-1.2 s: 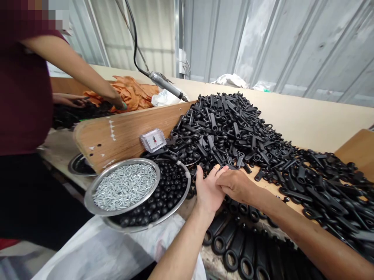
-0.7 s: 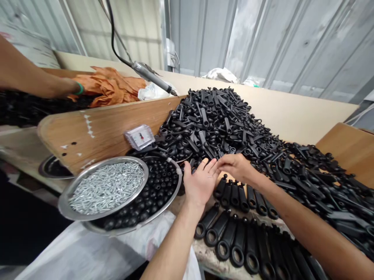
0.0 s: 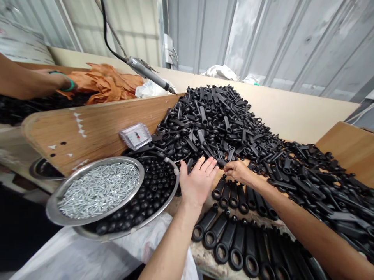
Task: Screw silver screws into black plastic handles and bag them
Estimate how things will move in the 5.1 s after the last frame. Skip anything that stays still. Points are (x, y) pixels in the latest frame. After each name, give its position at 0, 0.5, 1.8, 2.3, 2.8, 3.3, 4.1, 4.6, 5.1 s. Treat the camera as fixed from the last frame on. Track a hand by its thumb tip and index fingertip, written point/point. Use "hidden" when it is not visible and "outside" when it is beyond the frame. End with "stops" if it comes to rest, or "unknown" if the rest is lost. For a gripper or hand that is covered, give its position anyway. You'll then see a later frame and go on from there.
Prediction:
left hand: (184, 161)/(205, 157) (183, 161)/(205, 156) (183, 161)/(204, 157) (177, 163)/(197, 157) (179, 162)/(199, 157) (218, 166)/(218, 163) (194, 248)/(208, 234) (197, 248)/(208, 234) outside/(255, 269)
right hand: (226, 173)/(224, 174) (226, 174)/(224, 174) (214, 176)/(212, 181) (218, 202)/(223, 207) (215, 201)/(219, 205) (293, 274)/(284, 271) (220, 258)/(211, 249) (229, 266)/(219, 257) outside

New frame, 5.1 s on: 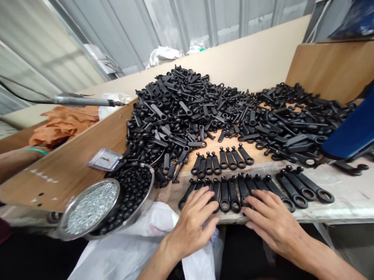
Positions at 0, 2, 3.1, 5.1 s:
blue electric screwdriver: (352, 132) (347, 127) (352, 129) (325, 131)
right hand: (253, 219)/(244, 213) (290, 152)/(297, 114) (281, 156)/(297, 118) (266, 156)/(274, 126)

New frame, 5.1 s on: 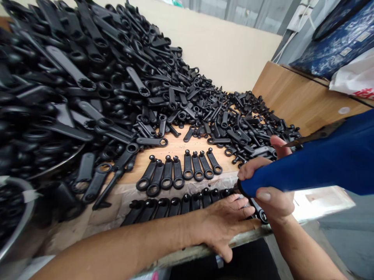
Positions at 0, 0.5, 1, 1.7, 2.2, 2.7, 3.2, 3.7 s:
blue electric screwdriver: (313, 162) (306, 159) (303, 164) (302, 159) (295, 153) (290, 153) (282, 165) (277, 164)
right hand: (258, 191)/(266, 145) (248, 189)/(244, 167) (236, 194)/(237, 178) (247, 188)/(248, 167) (235, 187)/(234, 159) (226, 186)/(228, 163) (222, 197)/(224, 180) (228, 192)/(229, 173)

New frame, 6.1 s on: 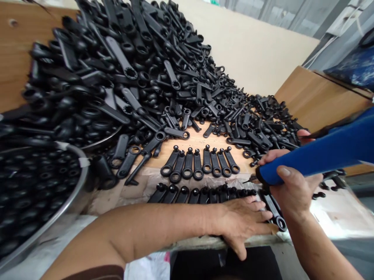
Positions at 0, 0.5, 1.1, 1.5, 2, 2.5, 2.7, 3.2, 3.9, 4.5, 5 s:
blue electric screwdriver: (321, 154) (307, 151) (335, 193) stops
left hand: (248, 264)/(279, 229) (247, 261)/(277, 228) (247, 259)/(275, 229) (247, 258)/(277, 229) (247, 258)/(278, 232) (247, 257)/(277, 231) (247, 256)/(279, 232) (246, 260)/(277, 236) (240, 255)/(275, 237) (241, 258)/(274, 235) (250, 260)/(276, 239)
right hand: (277, 165)/(292, 142) (253, 175)/(267, 153) (233, 194)/(231, 194) (235, 193)/(232, 197) (233, 191)/(231, 194) (229, 191)/(228, 193) (229, 189)/(227, 191) (229, 187)/(223, 185) (208, 184)/(201, 186) (210, 190)/(200, 191) (214, 198)/(211, 206)

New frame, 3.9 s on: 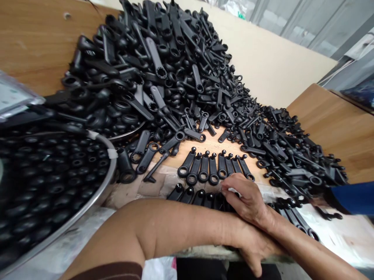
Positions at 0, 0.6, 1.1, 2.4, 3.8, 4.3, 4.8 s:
left hand: (256, 271)/(292, 256) (257, 274)/(291, 254) (266, 278)/(294, 258) (266, 278)/(296, 256) (270, 269)/(292, 262) (265, 271)/(295, 254) (263, 277)/(290, 256)
right hand: (229, 190)/(223, 191) (232, 197)/(222, 197) (233, 206)/(229, 214) (229, 196)/(226, 206) (219, 195)/(221, 196) (245, 186)/(233, 190) (277, 226)/(270, 220)

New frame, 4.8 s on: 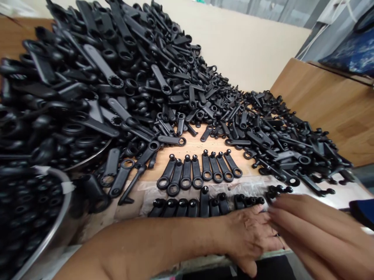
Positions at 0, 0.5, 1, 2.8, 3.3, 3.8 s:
small silver screw: hidden hidden hidden hidden outside (231, 174)
left hand: (260, 276)/(285, 246) (262, 276)/(292, 245) (262, 268)/(292, 241) unknown
right hand: (260, 226)/(252, 221) (229, 206)/(224, 212) (230, 206)/(215, 212) outside outside (234, 180)/(231, 175)

